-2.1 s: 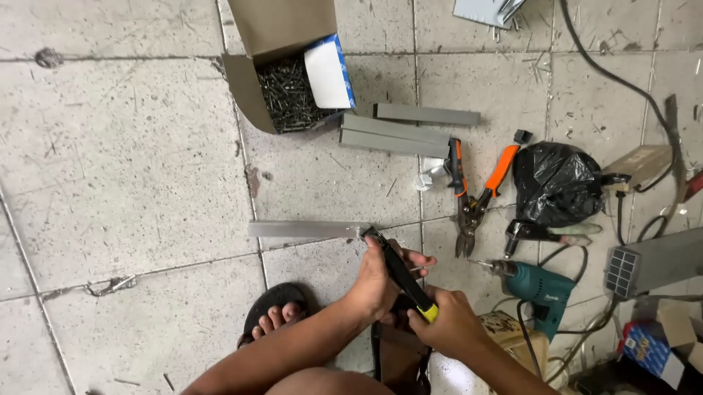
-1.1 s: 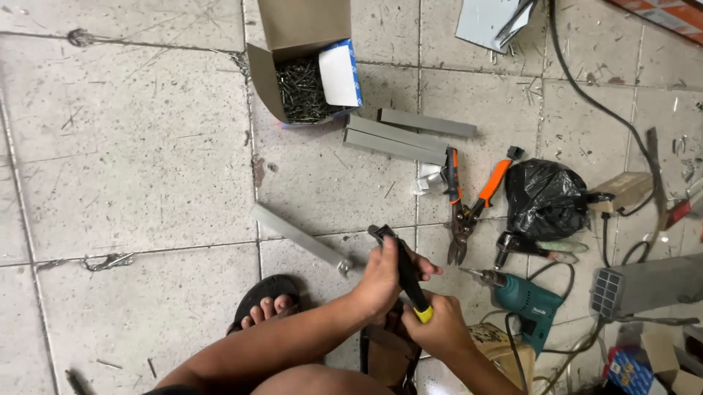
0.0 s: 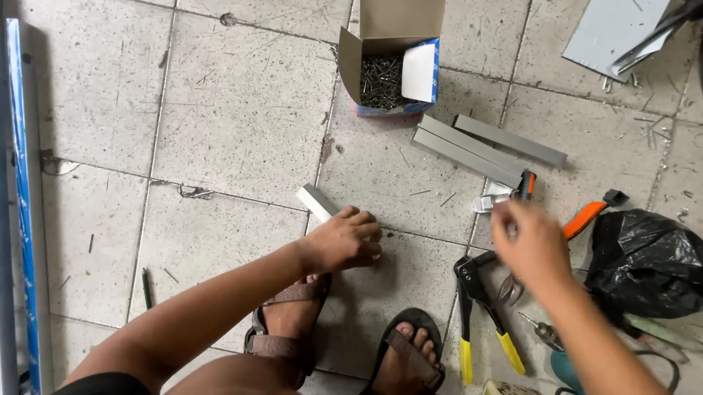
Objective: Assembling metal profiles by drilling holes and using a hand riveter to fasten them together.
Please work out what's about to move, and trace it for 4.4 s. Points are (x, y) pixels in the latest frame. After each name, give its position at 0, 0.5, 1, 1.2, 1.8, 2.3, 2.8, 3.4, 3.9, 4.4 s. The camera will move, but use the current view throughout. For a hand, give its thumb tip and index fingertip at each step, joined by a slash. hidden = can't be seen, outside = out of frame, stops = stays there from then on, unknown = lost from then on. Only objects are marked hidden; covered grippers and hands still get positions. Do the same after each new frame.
square aluminium tube with riveted bracket: (333, 217) (329, 226) (340, 242) (338, 245) stops
plain square aluminium tube: (466, 159) (459, 155) (393, 169) (379, 184) (358, 189) (337, 200) (340, 199) stops
small aluminium angle bracket: hidden hidden hidden hidden (465, 208) (485, 208) (417, 246) (415, 250) hidden hidden
left hand: (373, 265)/(376, 252) (362, 252)/(356, 241) (363, 262)/(357, 248) (362, 265)/(358, 253) (385, 207)/(384, 197) (361, 226)/(372, 202) (372, 219)/(370, 200) (372, 216)/(373, 197) stops
right hand: (500, 218)/(499, 215) (494, 185)/(497, 165) (419, 198)/(424, 182) (406, 212)/(403, 192) (461, 215)/(465, 204) (487, 211)/(488, 201) (421, 251)/(422, 246) (412, 251)/(413, 246) stops

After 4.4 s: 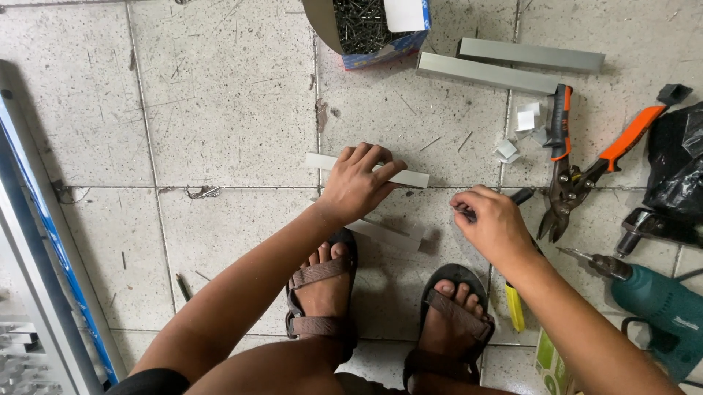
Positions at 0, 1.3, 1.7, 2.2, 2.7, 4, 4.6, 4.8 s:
right hand: (458, 213)/(457, 205) (458, 214)/(455, 207) (457, 215)/(455, 205) (460, 215)/(456, 208) (460, 215)/(457, 205) (424, 325)/(426, 323) (422, 319)/(417, 312) (407, 263)/(402, 228)

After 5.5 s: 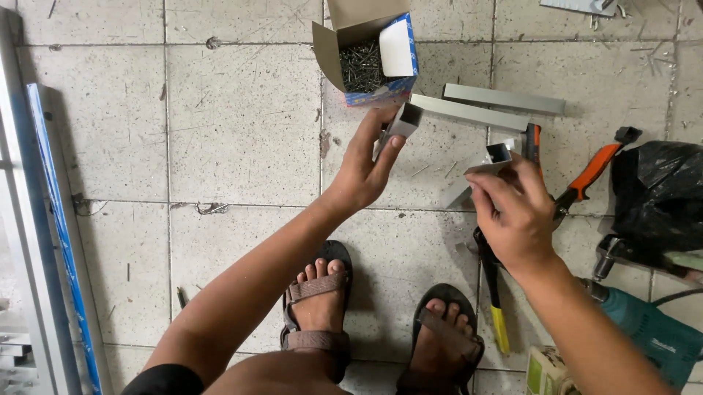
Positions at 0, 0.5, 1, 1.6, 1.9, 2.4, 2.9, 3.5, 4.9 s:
square aluminium tube with riveted bracket: (481, 178) (482, 187) (498, 201) (497, 201) (497, 202) (498, 201) (499, 200) (499, 200) (493, 215)
plain square aluminium tube: (398, 129) (347, 153) (306, 176) (307, 177) (305, 177) (305, 175) (298, 178) (258, 171) (274, 177)
left hand: (401, 137)/(406, 112) (351, 173)/(351, 147) (307, 189)/(300, 160) (310, 189)/(301, 161) (309, 188)/(300, 161) (309, 187)/(302, 161) (315, 218)/(285, 168) (330, 270)/(326, 272) (285, 191)/(274, 165)
right hand: (477, 180)/(469, 173) (483, 199)/(499, 170) (501, 213)/(518, 187) (501, 216)/(516, 191) (502, 216)/(517, 191) (502, 217)/(521, 189) (501, 250)/(554, 170) (497, 347)/(481, 325) (480, 225)/(481, 203)

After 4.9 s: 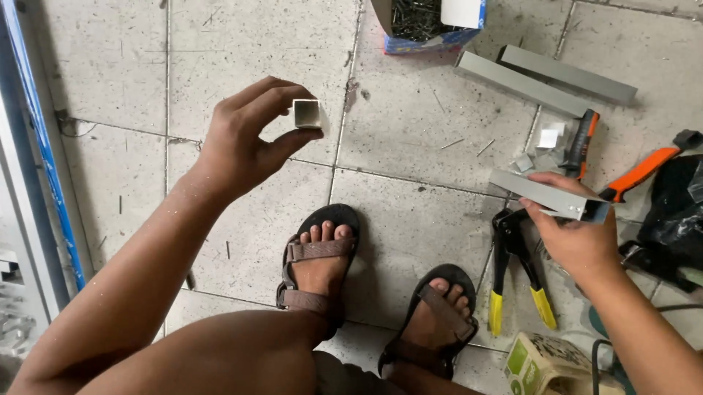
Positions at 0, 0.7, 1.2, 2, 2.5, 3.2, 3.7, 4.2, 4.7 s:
square aluminium tube with riveted bracket: (547, 195) (542, 192) (542, 192) (538, 191) (538, 191) (538, 191) (538, 191) (538, 191) (491, 196)
plain square aluminium tube: (308, 114) (285, 112) (283, 114) (280, 113) (281, 112) (281, 111) (280, 111) (279, 109) (341, 107)
small aluminium angle bracket: (475, 240) (475, 240) (475, 240) (468, 243) (436, 310) (441, 310) (446, 312) (511, 253) (472, 213)
left hand: (320, 134)/(311, 99) (283, 125)/(280, 97) (282, 127)/(278, 101) (276, 125)/(274, 96) (281, 127)/(277, 97) (281, 126)/(276, 99) (278, 129)/(274, 101) (282, 123)/(285, 97) (345, 98)/(360, 81)
right hand: (527, 203)/(535, 180) (528, 201)/(535, 176) (526, 204)/(534, 177) (471, 245)/(470, 244) (442, 311)/(438, 307) (444, 311)/(444, 309) (452, 309)/(444, 305) (518, 255)/(519, 242) (487, 221)/(490, 207)

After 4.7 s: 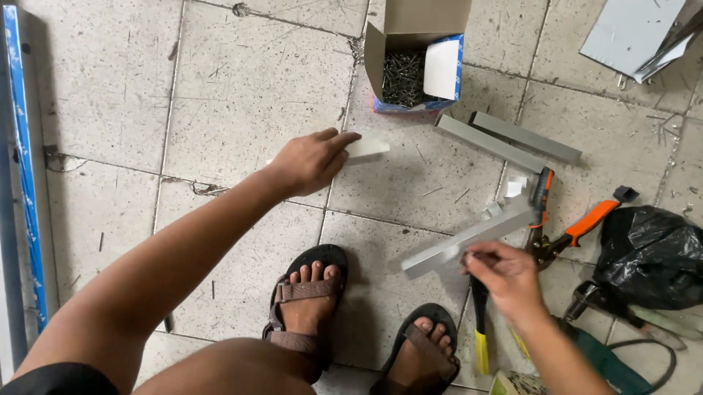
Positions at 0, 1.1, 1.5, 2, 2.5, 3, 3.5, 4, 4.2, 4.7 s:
square aluminium tube with riveted bracket: (467, 238) (466, 233) (462, 257) (465, 254) (431, 227) (404, 226) stops
plain square aluminium tube: (335, 155) (366, 203) (380, 191) (391, 245) (384, 261) (382, 251) (383, 248) (382, 246) (375, 248) (356, 244)
small aluminium angle bracket: (454, 255) (450, 247) (485, 278) (463, 253) (419, 241) (404, 251) (384, 275) (396, 265) (370, 243) (352, 234)
left hand: (342, 149)/(354, 134) (374, 213)/(376, 185) (392, 191)/(395, 161) (403, 245)/(378, 196) (385, 247)/(364, 209) (366, 237)/(348, 219) (361, 236)/(343, 224) (364, 245)/(339, 223) (354, 250)/(338, 217) (344, 231)/(336, 228)
right hand: (465, 261)/(467, 248) (458, 248)/(446, 236) (493, 277)/(486, 270) (468, 255)/(466, 252) (423, 244)/(421, 240) (410, 249)/(405, 245) (382, 273)/(380, 267) (401, 259)/(397, 258) (377, 242)/(376, 233) (356, 228)/(356, 223)

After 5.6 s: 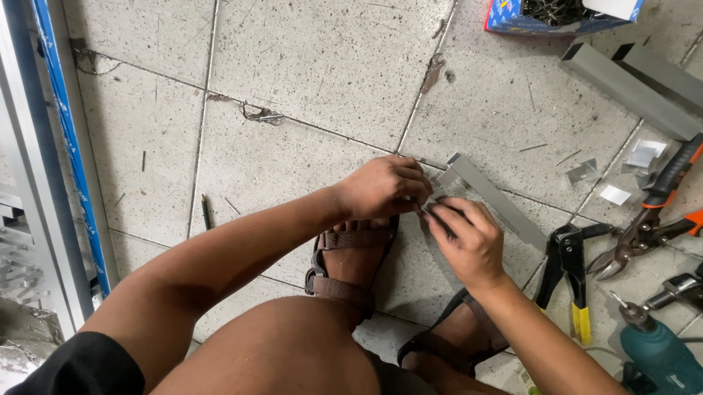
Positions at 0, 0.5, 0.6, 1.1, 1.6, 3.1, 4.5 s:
plain square aluminium tube: (450, 233) (450, 232) (451, 233) (449, 250) (450, 247) (480, 219) (501, 215)
small aluminium angle bracket: (427, 206) (432, 204) (432, 205) (429, 207) (425, 212) (460, 203) (454, 192)
left hand: (426, 208)/(421, 203) (429, 204)/(420, 203) (431, 205)/(421, 203) (423, 216)/(418, 210) (422, 212)/(419, 207) (464, 208)/(455, 199) (442, 196)/(445, 185)
right hand: (432, 215)/(435, 209) (434, 214)/(436, 212) (434, 215)/(436, 212) (426, 224)/(429, 218) (433, 232)/(433, 211) (464, 222)/(468, 203) (456, 200)/(459, 203)

